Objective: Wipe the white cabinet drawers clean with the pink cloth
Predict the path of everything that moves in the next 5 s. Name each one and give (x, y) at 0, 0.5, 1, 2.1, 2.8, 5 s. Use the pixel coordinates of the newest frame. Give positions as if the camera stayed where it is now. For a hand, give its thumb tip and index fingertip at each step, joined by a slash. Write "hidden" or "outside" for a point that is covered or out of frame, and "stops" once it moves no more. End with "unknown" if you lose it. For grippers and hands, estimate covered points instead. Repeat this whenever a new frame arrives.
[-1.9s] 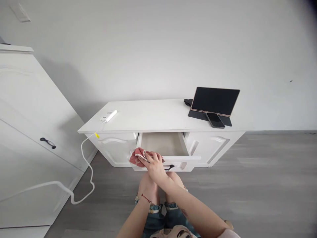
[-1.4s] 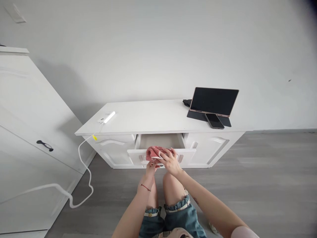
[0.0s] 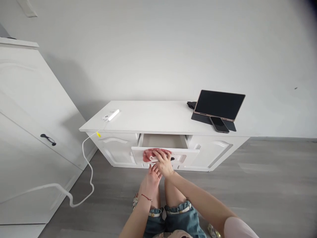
pink cloth: (153, 155) (143, 160) (153, 164) (185, 155) (200, 159) hidden
white drawer with black handle: (165, 149) (165, 149) (165, 149) (164, 150) (164, 146) (163, 142)
left hand: (151, 164)/(155, 164) (140, 176)/(141, 175) unknown
right hand: (154, 161)/(153, 160) (142, 168)/(141, 167) (153, 171)/(150, 169) (188, 159)/(183, 159) (207, 165)/(201, 160) unknown

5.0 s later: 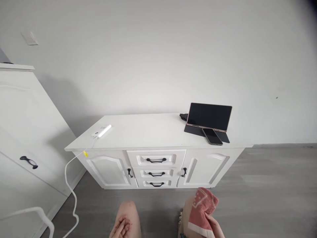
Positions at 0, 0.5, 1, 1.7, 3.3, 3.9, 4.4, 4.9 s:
pink cloth: hidden (191, 207) (188, 206) (190, 209) hidden (142, 199) (144, 184) (146, 173)
white drawer with black handle: (157, 173) (157, 173) (155, 152) (154, 177) (145, 202) (144, 190) (147, 184) (148, 185)

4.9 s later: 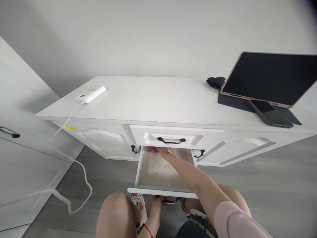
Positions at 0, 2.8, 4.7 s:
pink cloth: (153, 150) (175, 182) (141, 189)
left hand: (164, 198)/(164, 196) (167, 196)/(165, 196) (165, 187)/(165, 184)
right hand: (153, 149)/(151, 147) (184, 193)/(178, 189) (147, 200)/(141, 194)

